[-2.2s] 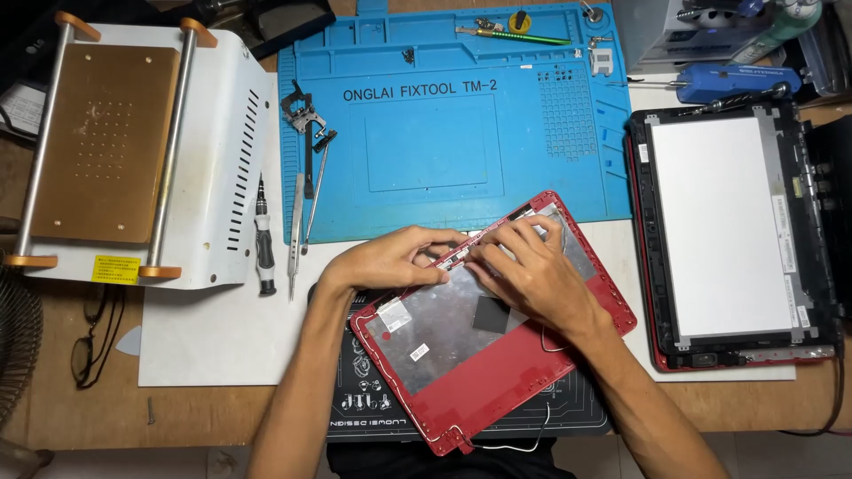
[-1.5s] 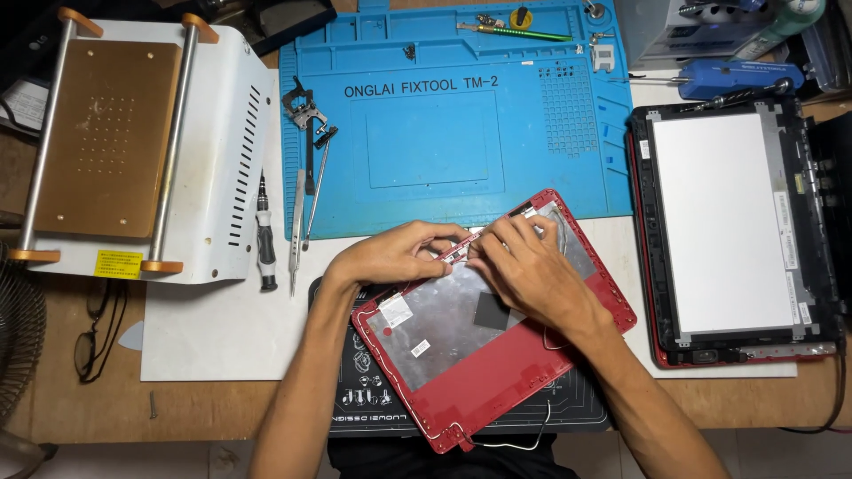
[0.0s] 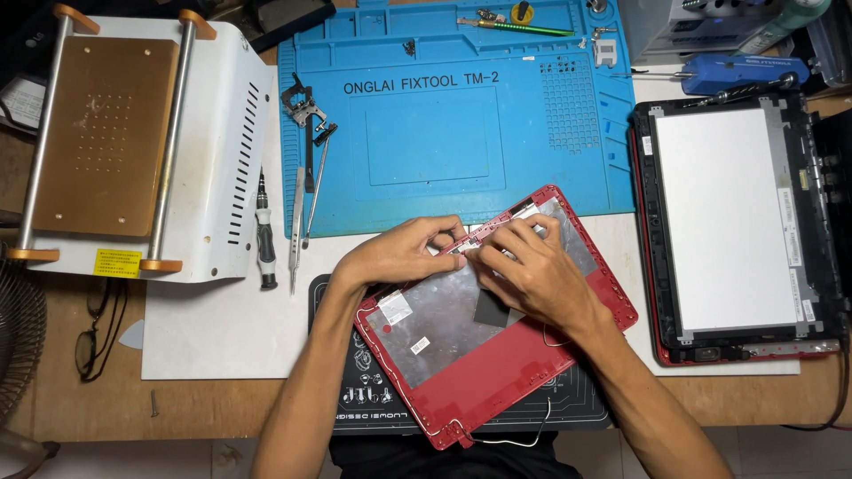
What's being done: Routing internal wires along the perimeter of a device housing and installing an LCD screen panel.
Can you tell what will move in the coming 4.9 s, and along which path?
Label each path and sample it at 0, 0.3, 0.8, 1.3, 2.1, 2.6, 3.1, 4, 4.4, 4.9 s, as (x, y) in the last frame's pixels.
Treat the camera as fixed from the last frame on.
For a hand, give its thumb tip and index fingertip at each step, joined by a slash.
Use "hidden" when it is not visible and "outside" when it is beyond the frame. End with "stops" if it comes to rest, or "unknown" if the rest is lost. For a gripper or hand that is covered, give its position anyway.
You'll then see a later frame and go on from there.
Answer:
thin cable with connector: (547, 337) (545, 337) (543, 341) (540, 340) (537, 341) (533, 343) (528, 343) stops
left hand: (459, 265)/(466, 255) (453, 259)/(457, 254) (448, 260)/(465, 251) (466, 251)/(463, 246) (453, 257)/(470, 247) (453, 248)/(457, 251) (453, 245)/(459, 249) (458, 238)/(461, 238) (462, 242)/(465, 244) (464, 241)/(464, 245)
right hand: (480, 261)/(486, 263) (485, 251)/(491, 252) (490, 244)/(493, 244) (486, 242)/(490, 243) (489, 233)/(489, 231) (484, 240)/(484, 240) (482, 237)/(480, 237) (484, 232)/(484, 232) (483, 227)/(485, 227) (488, 224)/(491, 227)

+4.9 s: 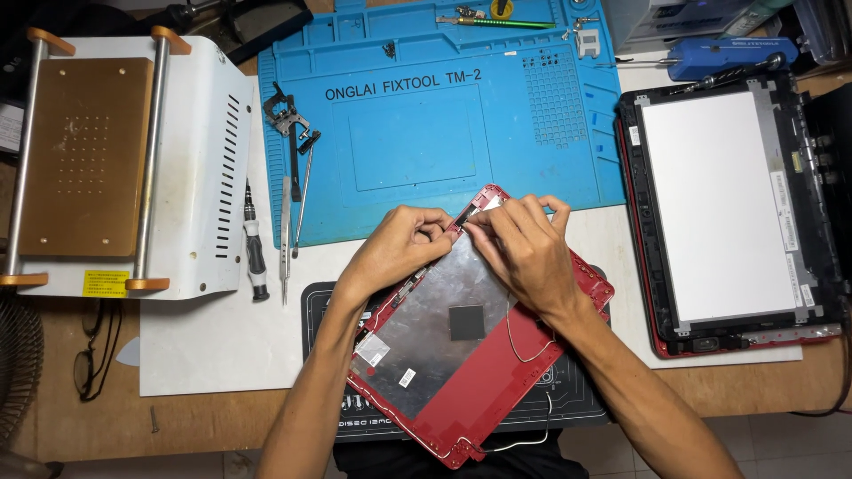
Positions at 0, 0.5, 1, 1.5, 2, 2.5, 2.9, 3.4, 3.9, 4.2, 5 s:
red laptop lid housing: (475, 327) (476, 327) (495, 320) (505, 330) (505, 334) (505, 335) (508, 341) stops
thin cable with connector: (514, 345) (512, 332) (532, 320) (541, 326) (541, 326) (541, 327) (543, 330) (543, 329) hidden hidden hidden
left hand: (452, 242)/(453, 246) (450, 249)/(457, 244) (459, 238)/(466, 228) (467, 253)/(480, 203) (473, 235)/(468, 222) (469, 232)/(466, 222) (463, 241)/(468, 228) (469, 236)/(479, 221) (465, 227)/(479, 220) stops
right hand: (475, 224)/(478, 227) (489, 212)/(484, 206) (494, 210)/(490, 206) (486, 217)/(485, 215) (482, 221)/(481, 219) (483, 227)/(485, 228) (477, 226)/(479, 228) (484, 225)/(477, 225) stops

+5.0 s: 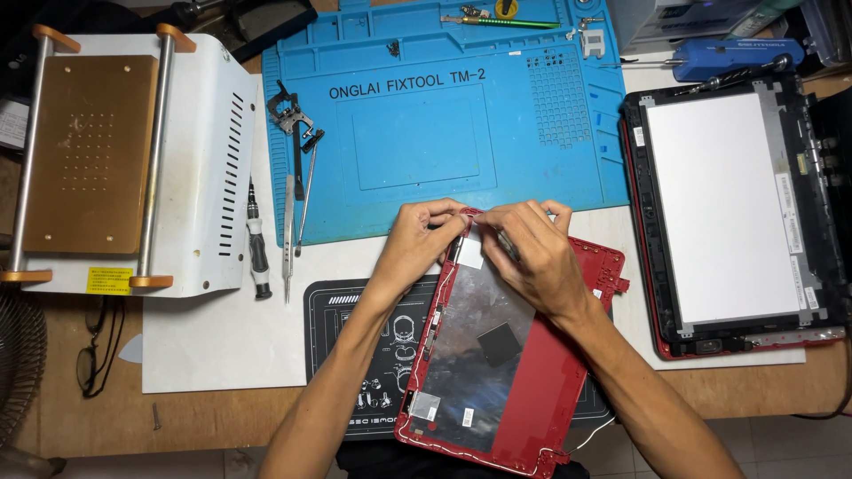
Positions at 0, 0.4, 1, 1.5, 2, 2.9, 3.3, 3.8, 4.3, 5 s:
left hand: (467, 221)/(480, 218) (462, 225)/(471, 227) (461, 224)/(472, 220) (468, 225)/(480, 216) (457, 220)/(465, 221) (458, 221)/(466, 216) (460, 222)/(465, 220) (464, 226)/(472, 224) (456, 223)/(463, 214) (464, 229)/(474, 218)

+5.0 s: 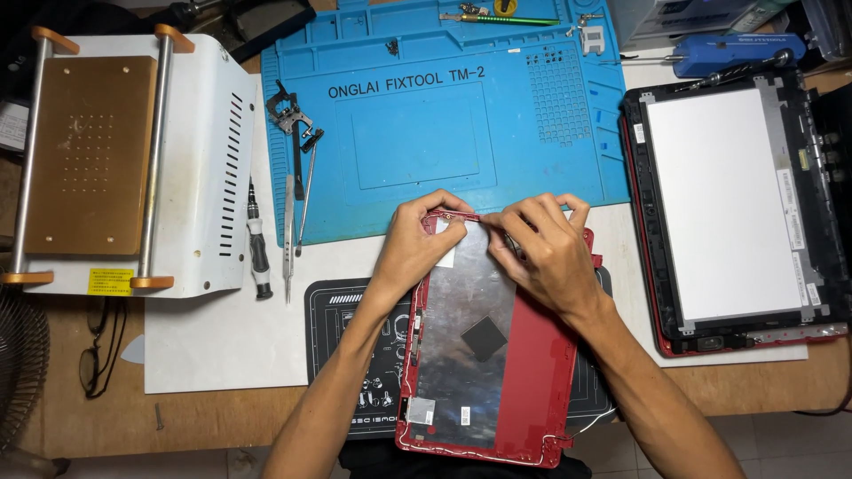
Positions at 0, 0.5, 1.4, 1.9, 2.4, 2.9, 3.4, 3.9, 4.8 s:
red laptop lid housing: (494, 338) (495, 339) (489, 340) (484, 335) (484, 336) (483, 337) (482, 337) (483, 338) (475, 337)
left hand: (464, 227)/(473, 216) (468, 228)/(468, 223) (468, 225)/(473, 226) (456, 217)/(461, 222) stops

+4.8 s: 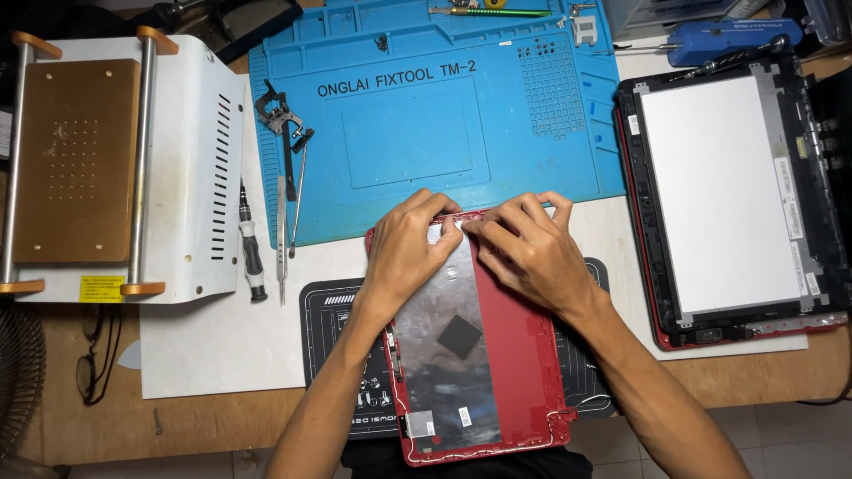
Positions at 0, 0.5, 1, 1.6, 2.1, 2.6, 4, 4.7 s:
thin cable with connector: hidden (502, 277) (491, 278) (487, 277) (470, 235) (503, 192) (584, 235) (589, 240)
left hand: (451, 223)/(456, 218) (457, 227)/(454, 223) (451, 229)/(457, 225) (451, 220)/(447, 222) (442, 217)/(439, 216) (439, 215)/(435, 216) (451, 225)/(443, 230) (454, 226)/(449, 228)
right hand: (484, 233)/(477, 233) (489, 217)/(479, 216) (488, 228)/(477, 227) (484, 229)/(479, 225) (493, 240)/(476, 232) (516, 210)/(507, 207) (478, 223)/(482, 222) (486, 217)/(485, 215)

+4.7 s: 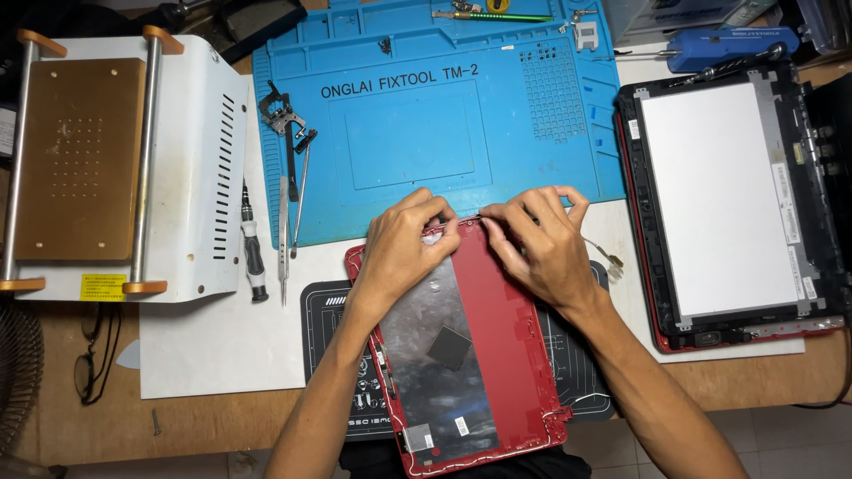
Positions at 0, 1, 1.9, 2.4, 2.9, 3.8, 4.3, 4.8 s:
thin cable with connector: (590, 242) (592, 255) (588, 254) (587, 254) (589, 253) (586, 253) (588, 257) (590, 261)
left hand: (457, 227)/(451, 229) (458, 227)/(456, 227) (457, 231)/(441, 238) (461, 232)/(449, 239) (466, 231)/(464, 232) (468, 233)/(456, 237) (462, 232)/(465, 239) (455, 234)/(458, 246)
right hand: (488, 219)/(487, 216) (489, 222)/(484, 220) (485, 233)/(482, 234) (483, 225)/(481, 226) (483, 225)/(482, 226) (479, 226)/(480, 226) (479, 231)/(481, 231) (476, 240)/(474, 239)

